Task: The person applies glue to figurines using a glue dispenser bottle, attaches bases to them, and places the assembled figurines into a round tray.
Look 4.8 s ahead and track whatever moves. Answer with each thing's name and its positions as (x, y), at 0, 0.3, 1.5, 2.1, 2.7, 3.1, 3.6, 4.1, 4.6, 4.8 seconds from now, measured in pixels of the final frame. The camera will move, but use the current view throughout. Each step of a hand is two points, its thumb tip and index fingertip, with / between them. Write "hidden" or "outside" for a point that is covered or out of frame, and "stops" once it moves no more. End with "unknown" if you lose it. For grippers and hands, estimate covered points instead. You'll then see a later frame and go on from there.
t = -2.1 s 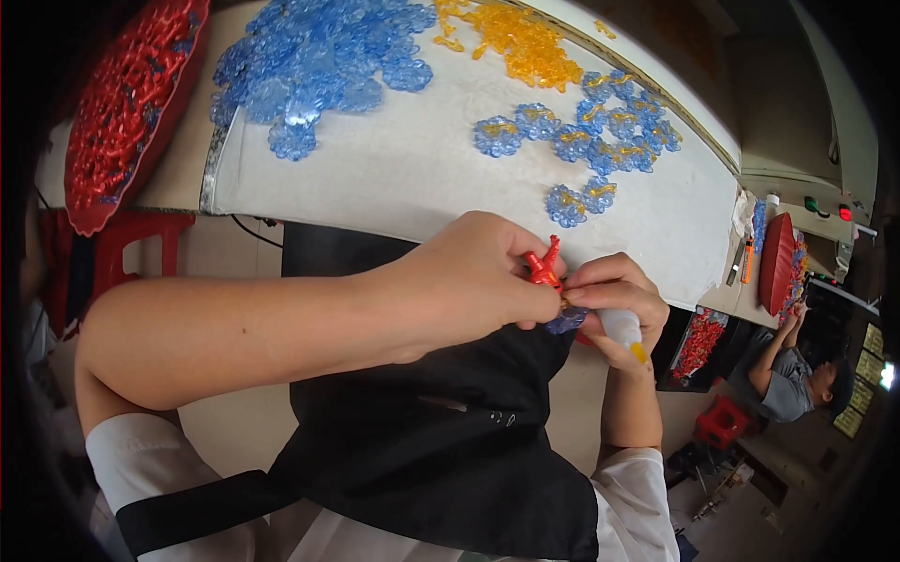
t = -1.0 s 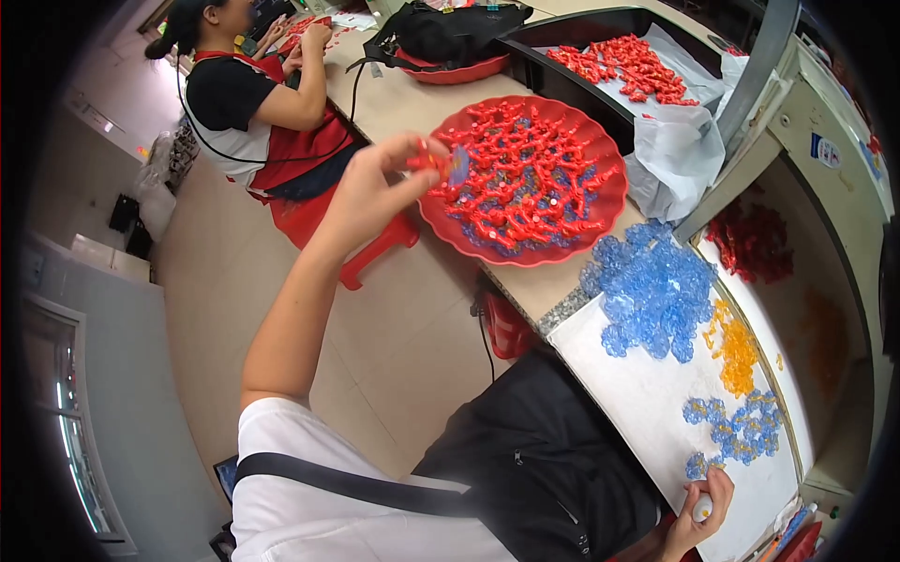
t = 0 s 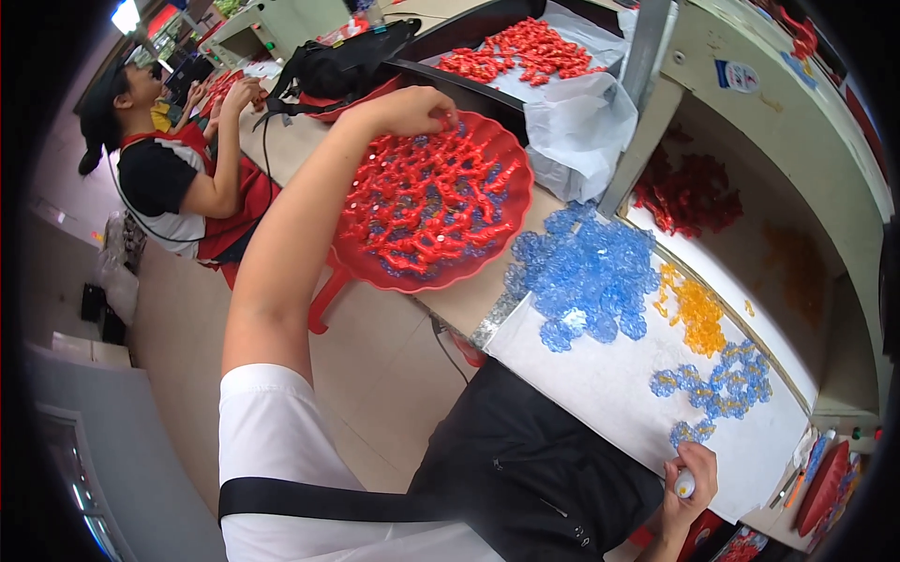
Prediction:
glue bottle with yellow nozzle: (685, 483) (683, 488) (757, 528) (781, 504) (780, 498) (785, 495) (782, 502) (761, 521) (758, 517) (754, 508)
crumpled white cloth: hidden hidden (802, 446) (815, 468) (809, 469) (810, 468) (809, 473) (830, 445) (804, 450) (804, 450)
left hand: (439, 128)/(451, 122) (450, 128)/(459, 128) (804, 435)/(808, 434) (808, 472)/(802, 475) (805, 469)/(799, 473) (805, 475)/(803, 472) (804, 478)/(806, 476) (829, 447)/(826, 445) (792, 403)/(800, 399) (738, 293)/(745, 284)
right hand: (669, 463)/(681, 451) (668, 468)/(679, 457) (761, 523)/(766, 506) (789, 493)/(792, 482) (790, 484)/(789, 476) (793, 481)/(791, 480) (792, 483)/(789, 480) (771, 505)/(765, 501) (765, 505)/(767, 494) (755, 503)/(765, 487)

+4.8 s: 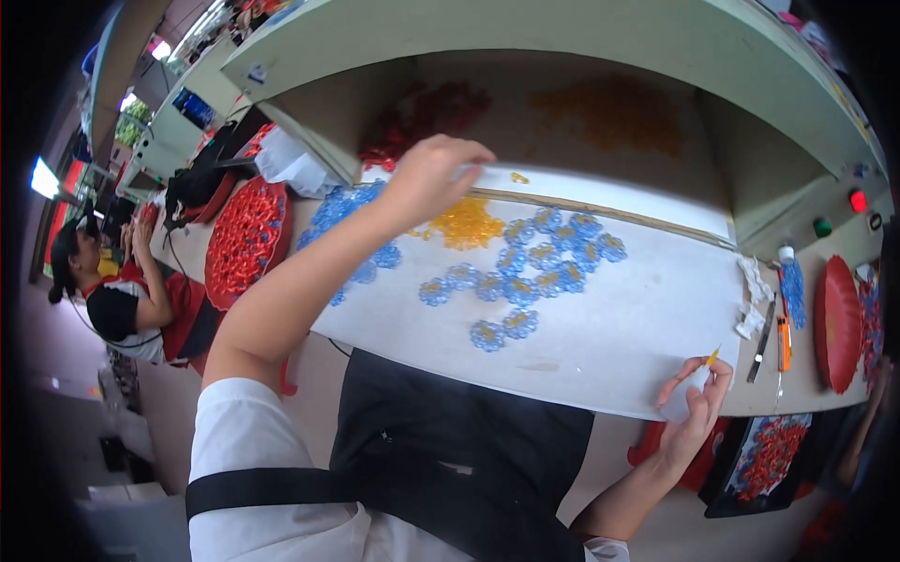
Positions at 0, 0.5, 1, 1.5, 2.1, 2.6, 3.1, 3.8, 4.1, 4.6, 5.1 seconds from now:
glue bottle with yellow nozzle: (685, 393) (642, 374) (647, 373) (649, 354) (650, 333) (639, 328) stops
blue base with yellow piece: (435, 291) (435, 291) (453, 279) (467, 295) (485, 314) stops
left hand: (481, 172)/(490, 161) (390, 260)/(395, 238) (464, 334)/(465, 283) (547, 354)/(561, 296) (341, 446)/(352, 438) (319, 441)/(331, 430) (329, 411)/(341, 395) (298, 539)/(313, 532) (299, 519)/(315, 510) (314, 457)/(337, 441) (186, 518)/(206, 530)
right hand: (696, 385)/(707, 360) (664, 359)/(683, 325) (657, 357)/(688, 340) (657, 353)/(684, 336) (640, 331)/(657, 307) (650, 359)/(689, 331) (591, 358)/(628, 306) outside outside outside outside

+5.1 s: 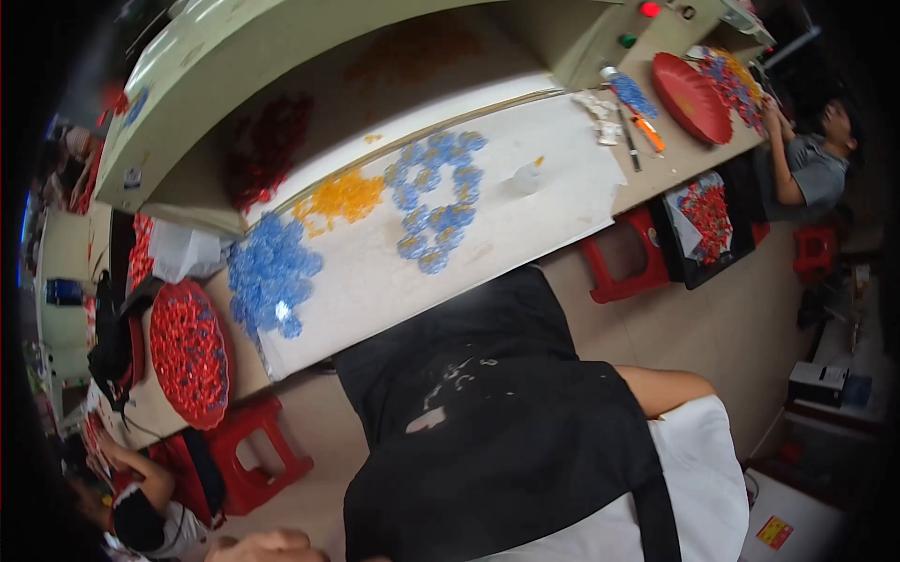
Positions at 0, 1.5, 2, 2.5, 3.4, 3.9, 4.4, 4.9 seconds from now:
right hand: (561, 538)/(504, 524) (779, 452)/(817, 435) unknown

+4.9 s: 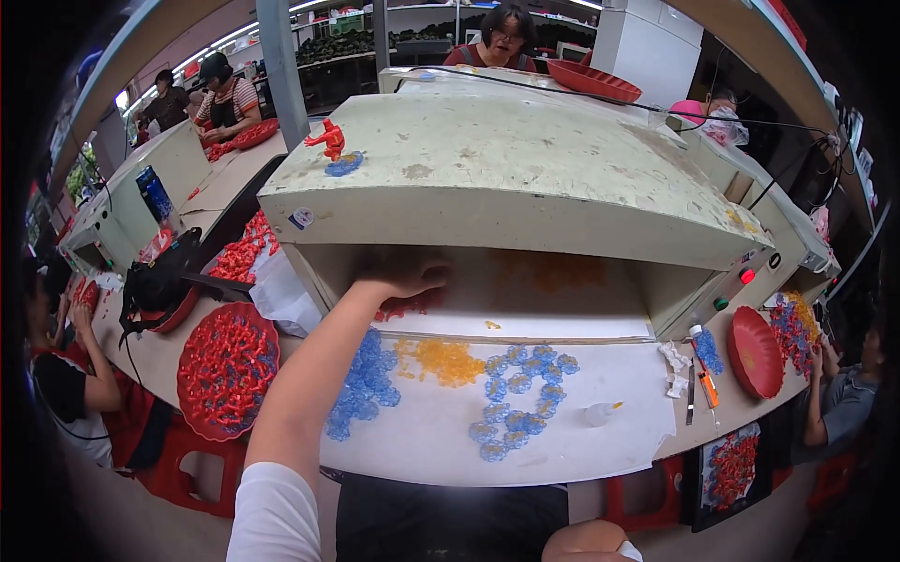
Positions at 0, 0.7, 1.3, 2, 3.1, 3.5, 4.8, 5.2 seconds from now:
glue bottle with yellow nozzle: (599, 413) (599, 413) (599, 413) (602, 406) (537, 485) (508, 496) (506, 502) (506, 504)
left hand: (453, 280)/(456, 261) (423, 306)/(418, 274) (396, 305)/(402, 281) (439, 279)/(435, 270) (450, 476)/(451, 455) (458, 478)/(460, 457) (459, 479)/(460, 458) unknown
right hand: outside (585, 526)/(583, 517) (615, 425)/(655, 399) (603, 416)/(620, 394) (571, 506)/(586, 473) (503, 533)/(543, 499) (491, 533)/(526, 503) (489, 537)/(526, 506)

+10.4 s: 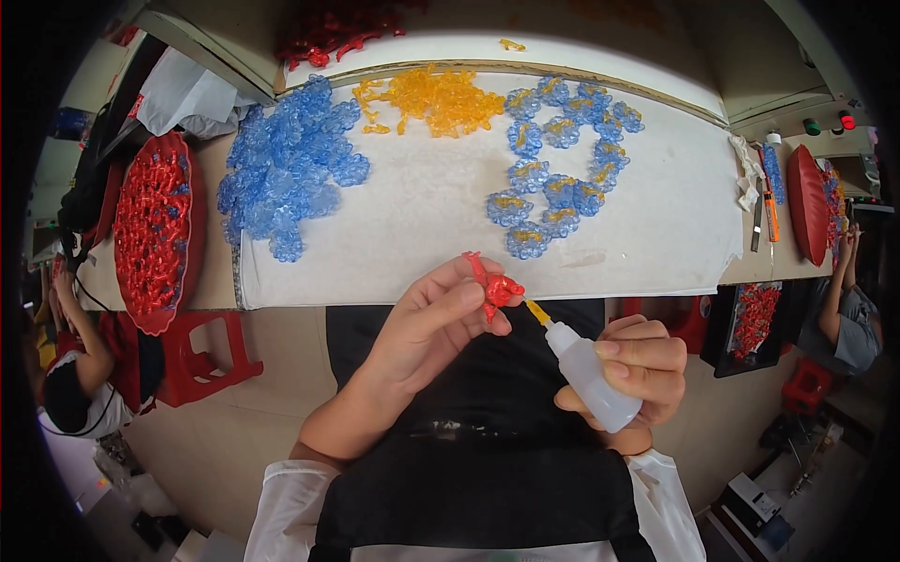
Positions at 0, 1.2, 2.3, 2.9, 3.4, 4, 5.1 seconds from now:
glue bottle with yellow nozzle: (593, 377) (592, 382) (606, 363) (635, 309) (610, 305) (608, 336) (591, 328)
red figurine: (496, 288) (491, 287) (471, 271) (430, 182) stops
orange lighter: (772, 218) (772, 218) (772, 218) (772, 218) (772, 218) (779, 224) (629, 319)
left hand: (472, 285)/(500, 270) (484, 304)/(483, 268) (460, 287)/(466, 255) (618, 344)/(612, 236) (625, 321)/(619, 277) (615, 354)/(620, 325) (597, 343)/(601, 318)
right hand: (540, 409)/(607, 373) (538, 416)/(609, 378) (549, 388)/(619, 348) (615, 325)/(663, 315) (783, 241)/(792, 231) (775, 228)/(781, 223) (649, 313)/(617, 318)

